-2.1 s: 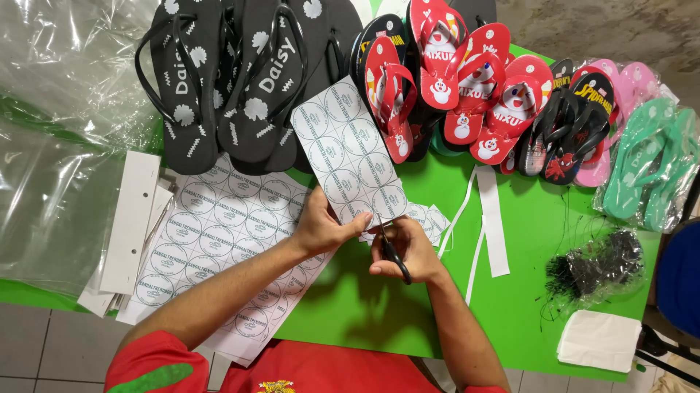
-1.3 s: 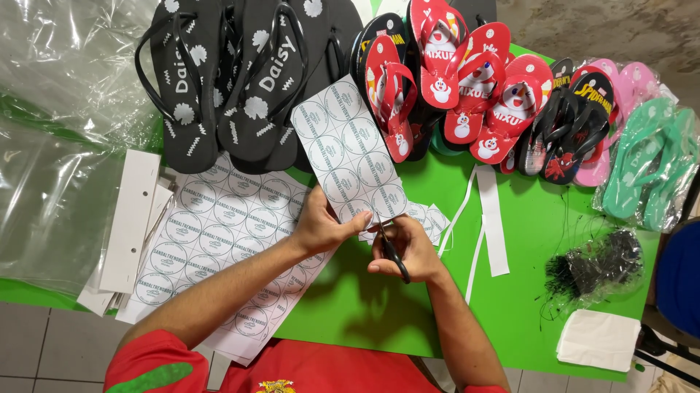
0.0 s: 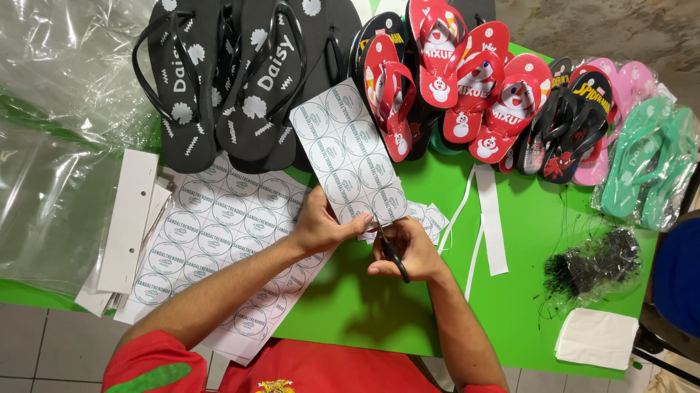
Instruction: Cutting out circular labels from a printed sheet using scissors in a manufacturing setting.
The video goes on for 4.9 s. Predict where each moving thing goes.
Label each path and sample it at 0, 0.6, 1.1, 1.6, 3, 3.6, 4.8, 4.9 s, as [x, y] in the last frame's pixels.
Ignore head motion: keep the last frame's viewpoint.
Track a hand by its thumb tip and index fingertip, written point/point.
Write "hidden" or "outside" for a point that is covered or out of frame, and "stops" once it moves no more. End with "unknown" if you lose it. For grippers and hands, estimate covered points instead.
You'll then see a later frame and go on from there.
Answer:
right hand: [362, 274]/[379, 252] [370, 271]/[374, 204] [369, 269]/[372, 206] [369, 270]/[371, 206] [361, 263]/[373, 250] [363, 264]/[375, 251] [362, 260]/[370, 235] [362, 262]/[371, 234]

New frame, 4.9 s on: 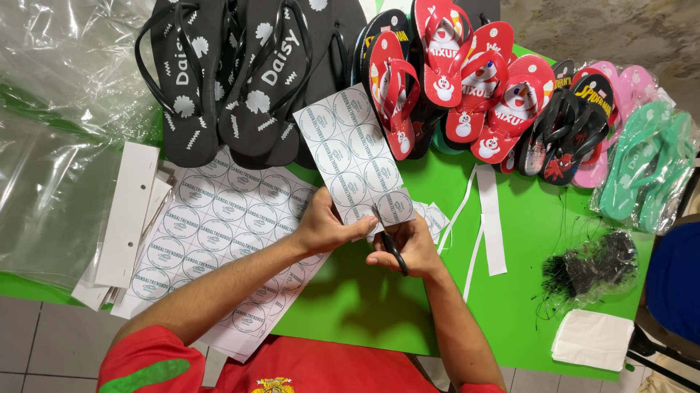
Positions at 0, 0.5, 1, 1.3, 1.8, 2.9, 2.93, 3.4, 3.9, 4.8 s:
black-handled scissors: [388, 241] [388, 240] [387, 239] [387, 238] [387, 238] [388, 241] [388, 241] [391, 241] [397, 242] [398, 263]
small two-column sheet of round labels: [352, 159] [352, 159] [351, 159] [351, 159] [351, 160] [351, 161] [351, 161] [350, 158] [341, 149] [342, 159]
single square-cut paper label: hidden [395, 207] [395, 209] [394, 209] [395, 210] [394, 216] [392, 218] [384, 222] [390, 215] hidden
left hand: [381, 218]/[369, 207] [381, 219]/[369, 206] [381, 221]/[369, 209] [379, 220]/[367, 208] [381, 219]/[369, 210] [380, 224]/[370, 212] [380, 224]/[370, 212] [379, 221]/[371, 209] [363, 209]/[359, 207] [351, 208]/[354, 213]
right hand: [364, 260]/[373, 233] [363, 258]/[371, 231] [362, 257]/[376, 224] [363, 257]/[376, 224] [365, 255]/[379, 226] [361, 254]/[377, 223] [362, 255]/[376, 222] [369, 261]/[375, 217] [391, 262]/[391, 259] [392, 297]/[372, 264]

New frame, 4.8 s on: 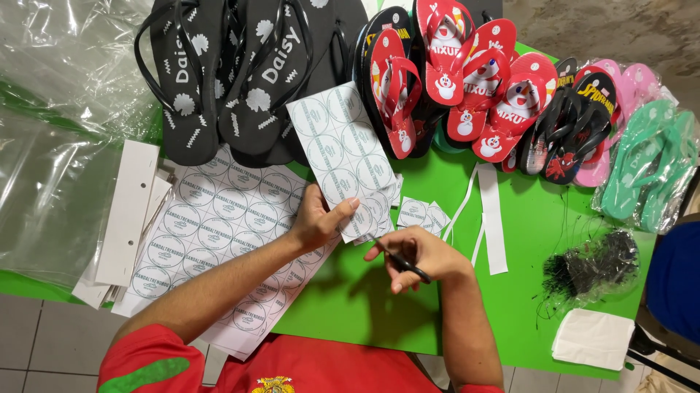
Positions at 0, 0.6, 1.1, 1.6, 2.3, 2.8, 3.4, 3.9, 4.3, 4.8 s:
black-handled scissors: [399, 261] [394, 246] [394, 247] [394, 246] [392, 244] [393, 243] [396, 249] stops
small two-column sheet of round labels: [343, 156] [350, 168] [354, 174] [358, 180] [357, 180] [357, 179] [357, 181] stops
left hand: [352, 205]/[356, 211] [362, 205]/[364, 211] [371, 215]/[370, 213] [372, 221]/[372, 214] [372, 221]/[372, 213] [373, 220]/[371, 214] [365, 203]/[366, 202] [369, 209]/[368, 210] stops
right hand: [393, 295]/[373, 262] [376, 276]/[375, 221] [371, 273]/[377, 221] [373, 266]/[379, 210] [374, 265]/[388, 226] [373, 269]/[387, 226] [369, 257]/[377, 215] [376, 262]/[381, 214] [376, 259]/[381, 219] [376, 259]/[381, 221]

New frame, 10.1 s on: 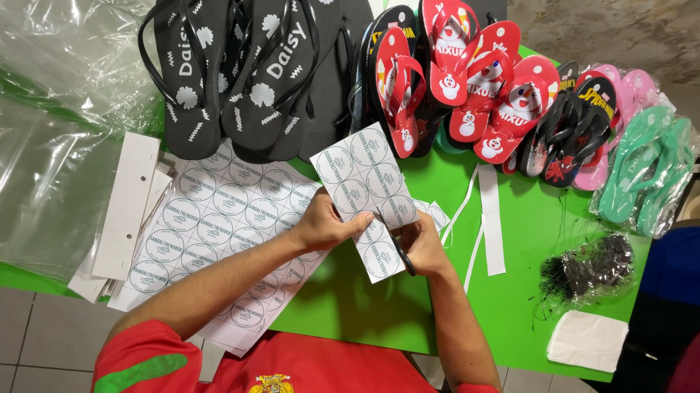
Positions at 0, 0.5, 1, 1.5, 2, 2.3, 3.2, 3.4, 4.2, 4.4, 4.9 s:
left hand: [370, 216]/[372, 211] [369, 216]/[371, 214] [369, 217]/[371, 214] [371, 219]/[372, 213] [370, 217]/[370, 216] [369, 218]/[370, 216] [366, 209]/[366, 197] [363, 206]/[365, 198] [370, 219]/[370, 210] stops

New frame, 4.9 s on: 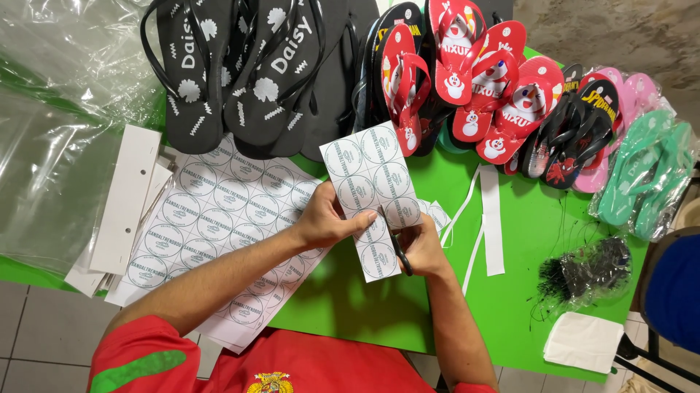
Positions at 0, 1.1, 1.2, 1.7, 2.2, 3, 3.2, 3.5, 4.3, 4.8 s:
black-handled scissors: [396, 245] [395, 243] [395, 243] [395, 247] [417, 232] [438, 213] [447, 219] [448, 218] [439, 223] [421, 219]
small two-column sheet of round labels: [370, 194] [369, 194] [369, 194] [363, 185] [361, 195] [380, 208] [400, 201] [424, 171] [419, 166] [393, 171]
left hand: [373, 217]/[374, 208] [371, 217]/[373, 209] [371, 218]/[373, 210] [366, 209]/[367, 202] [385, 203]/[362, 204] [355, 219]/[381, 217] [343, 211]/[392, 202] [346, 215]/[380, 187] [374, 215]/[368, 220] [374, 209]/[378, 207]
right hand: [362, 257]/[377, 227] [359, 250]/[375, 228] [358, 251]/[375, 229] [369, 266]/[373, 214] [389, 251]/[395, 209] [412, 219]/[433, 189] [428, 206]/[448, 186] [443, 200]/[455, 186] [435, 206]/[435, 196] [409, 204]/[416, 192]

